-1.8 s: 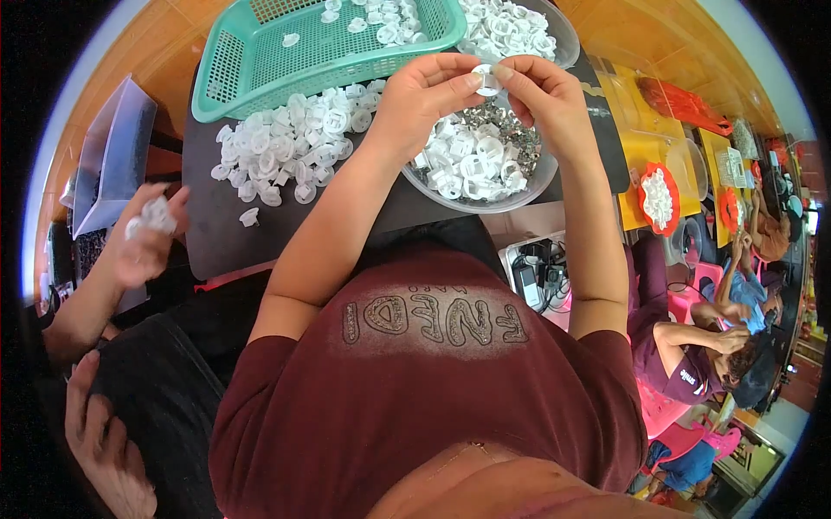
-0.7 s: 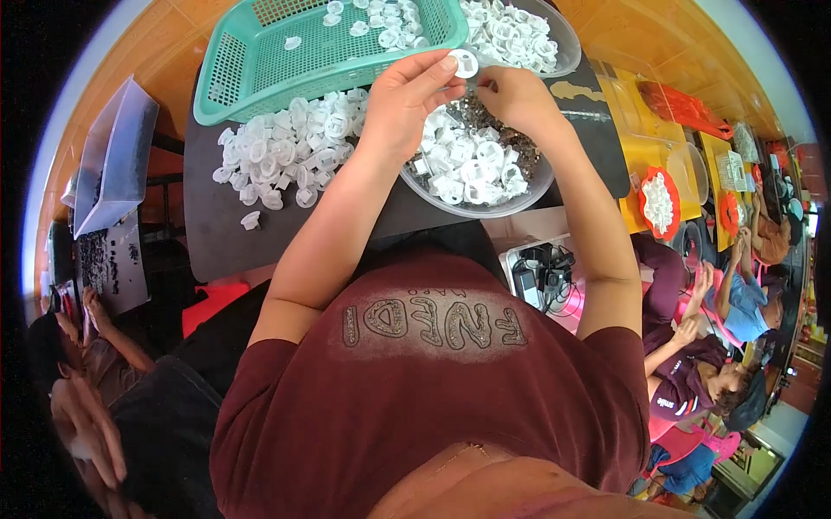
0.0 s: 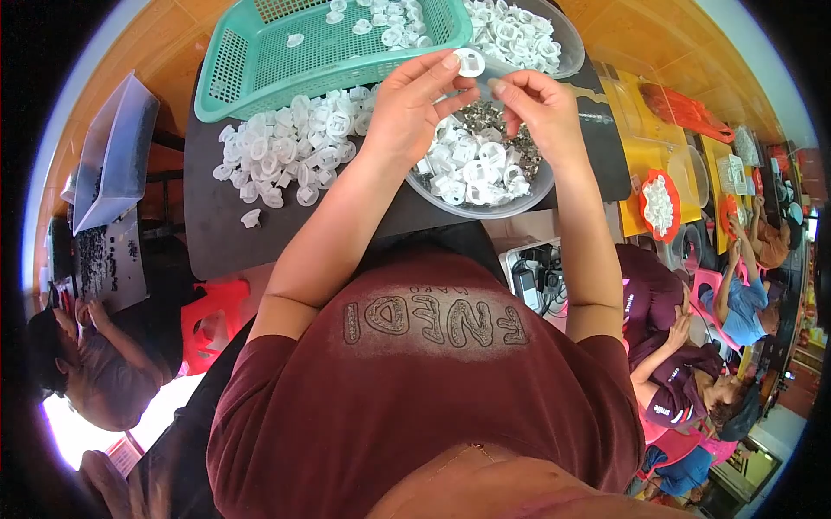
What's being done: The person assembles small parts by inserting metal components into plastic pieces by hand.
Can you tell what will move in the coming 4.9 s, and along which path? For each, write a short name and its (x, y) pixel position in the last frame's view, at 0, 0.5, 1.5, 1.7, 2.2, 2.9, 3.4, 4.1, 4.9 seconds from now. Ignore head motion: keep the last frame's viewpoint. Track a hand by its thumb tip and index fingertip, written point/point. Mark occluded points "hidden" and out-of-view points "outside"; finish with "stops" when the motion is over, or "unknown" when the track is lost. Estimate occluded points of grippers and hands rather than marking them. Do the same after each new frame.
white round plastic piece: (469, 62) (458, 56) (470, 64) (478, 69) (479, 70) (482, 74) (462, 58) (459, 56) (448, 48)
small metal insert: hidden hidden (481, 89) (488, 91) hidden hidden hidden hidden (422, 122)
left hand: (446, 62)/(457, 55) (437, 55)/(445, 49) (448, 62)/(459, 57) (454, 65)/(467, 60) (454, 67)/(469, 62) (458, 72)/(474, 67) (438, 57)/(454, 54) (438, 55)/(449, 54) (416, 46)/(455, 54)
right hand: (497, 88)/(496, 91) (465, 104)/(465, 98) (487, 102)/(485, 94) (492, 102)/(490, 94) (492, 104)/(488, 88) (497, 105)/(497, 91) (515, 96)/(513, 86) (490, 97)/(488, 91) (452, 108)/(447, 94)

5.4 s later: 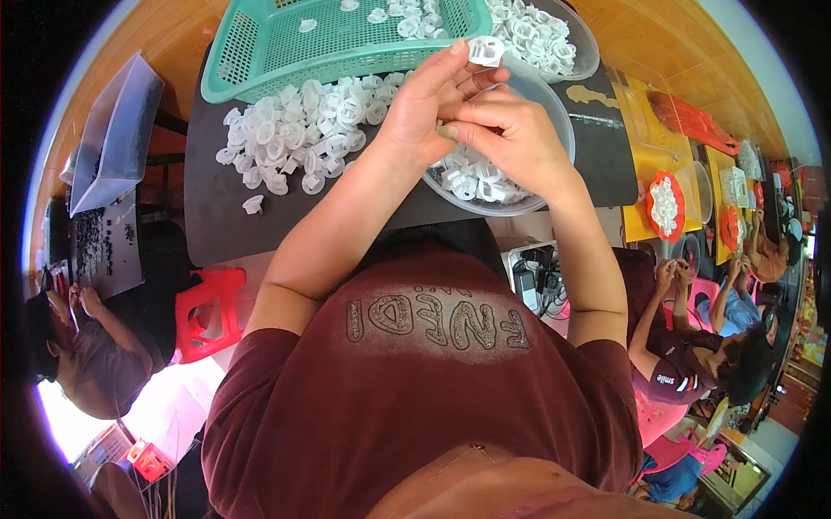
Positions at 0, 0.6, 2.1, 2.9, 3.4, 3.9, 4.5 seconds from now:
white round plastic piece: (486, 51) (491, 56) (477, 54) (520, 89) (523, 91) (524, 95) (526, 98)
left hand: (450, 43)/(488, 59) (456, 47)/(491, 62) (452, 50)/(473, 50) (499, 92)/(513, 73) (509, 103)/(517, 80) (510, 108)/(515, 86) (510, 112)/(516, 91)
right hand: (458, 132)/(454, 119) (463, 138)/(457, 128) (470, 136)/(475, 132) (543, 118)/(546, 107) (538, 115)/(541, 101) (532, 117)/(533, 104) (529, 109)/(534, 102)

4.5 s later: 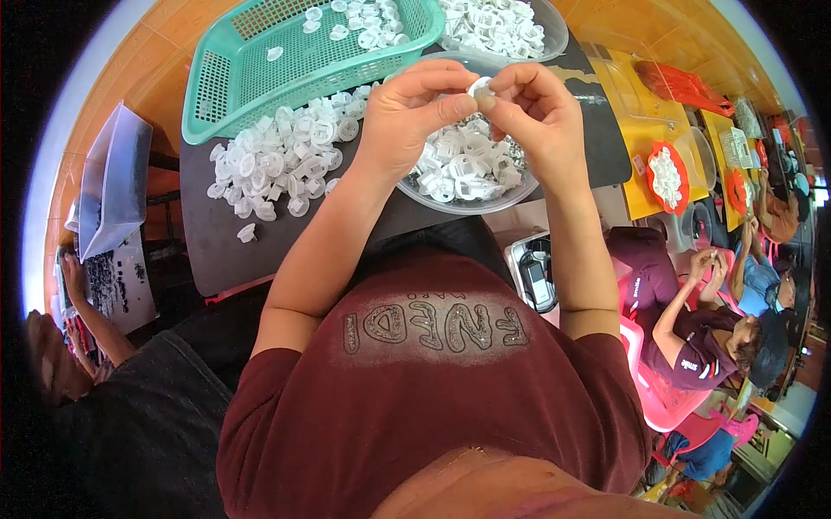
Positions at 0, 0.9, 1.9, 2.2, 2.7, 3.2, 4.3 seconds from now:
white round plastic piece: hidden hidden hidden hidden (447, 55) (446, 59) (424, 41)
left hand: (468, 107)/(470, 84) (455, 93)/(476, 83) (405, 52)/(427, 49) unknown
right hand: (485, 101)/(490, 92) (488, 104)/(487, 76) (453, 119)/(457, 102) (439, 119)/(448, 112) (462, 76)/(460, 62) (474, 80)/(478, 50) (463, 89)/(458, 97)

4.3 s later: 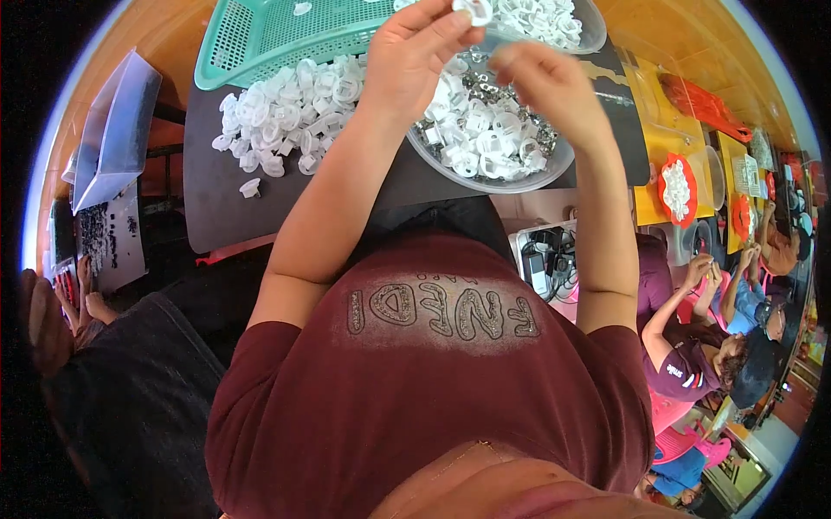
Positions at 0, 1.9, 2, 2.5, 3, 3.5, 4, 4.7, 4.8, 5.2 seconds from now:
white round plastic piece: (473, 10) (496, 34) (497, 34) (517, 47) (520, 57) (518, 56) (522, 63) hidden hidden hidden
left hand: (462, 22)/(473, 5) (474, 32)/(490, 21) (475, 33)/(490, 22) (504, 62)/(511, 35) (502, 74)/(512, 43) (505, 78)/(515, 43) (508, 81)/(516, 55) (452, 16)/(464, 8) stops
right hand: (505, 64)/(497, 72) (515, 51)/(510, 48) (515, 51)/(511, 48) (535, 66)/(540, 55) (536, 82)/(531, 67) (527, 75)/(532, 63) (528, 67)/(536, 58) (541, 15)/outside (526, 24)/(530, 9) (468, 92)/(473, 78)

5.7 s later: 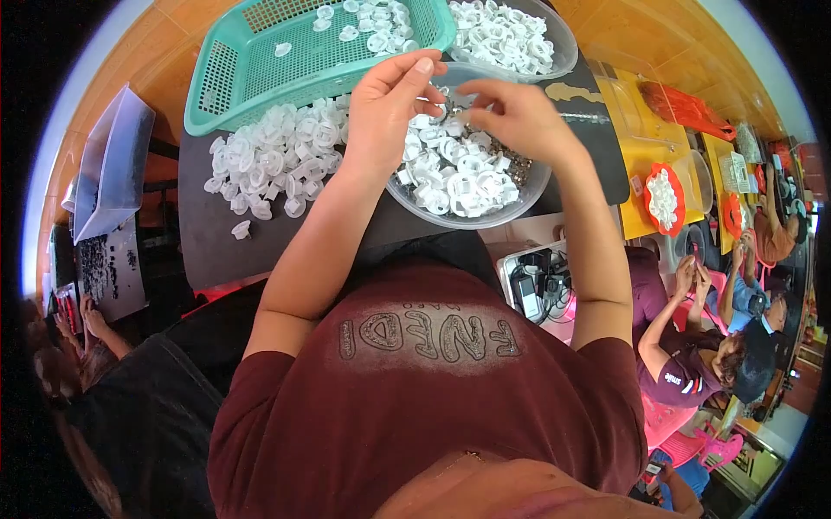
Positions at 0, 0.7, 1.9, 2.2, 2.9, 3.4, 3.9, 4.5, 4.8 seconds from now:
white round plastic piece: hidden hidden hidden hidden (466, 100) (470, 89) (482, 97) (460, 76) (461, 76)
left hand: (424, 64)/(437, 57) (431, 68)/(444, 61) (460, 96)/(471, 72) (462, 98)/(465, 66) (452, 82)/(454, 63) (476, 108)/(474, 68) (465, 94)/(475, 80) (445, 74)/(454, 65) (446, 75)/(455, 67)
right hand: (476, 112)/(470, 99) (550, 54)/(539, 43) (495, 92)/(480, 80) (492, 91)/(485, 80) (473, 120)/(472, 105) (493, 110)/(495, 99) (495, 89)/(492, 98) (489, 100)/(482, 94) (490, 97)/(488, 92)

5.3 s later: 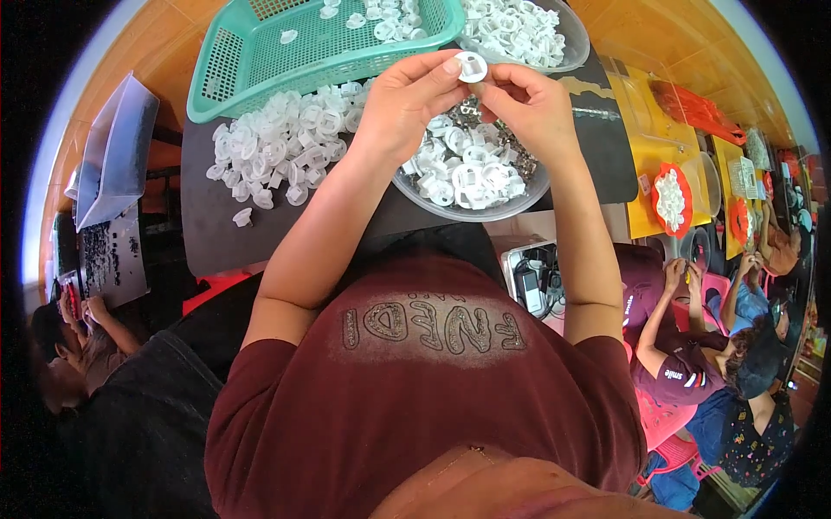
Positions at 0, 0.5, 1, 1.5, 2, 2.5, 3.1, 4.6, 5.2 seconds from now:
white round plastic piece: (470, 66) (475, 64) (489, 81) (488, 80) (489, 83) (491, 92) hidden hidden hidden
left hand: (449, 63)/(463, 56) (449, 61)/(464, 49) (468, 77)/(481, 64) (470, 83)/(484, 69) (468, 83)/(483, 69) (474, 88)/(489, 76) (423, 41)/(439, 24) (481, 95)/(486, 61) (486, 108)/(493, 66)
right hand: (479, 88)/(475, 80) (496, 86)/(492, 78) (507, 100)/(501, 86) (498, 96)/(498, 87) (495, 95)/(497, 93) (494, 93)/(499, 82) (484, 72)/(480, 51) (513, 72)/(495, 94) (507, 78)/(502, 81)

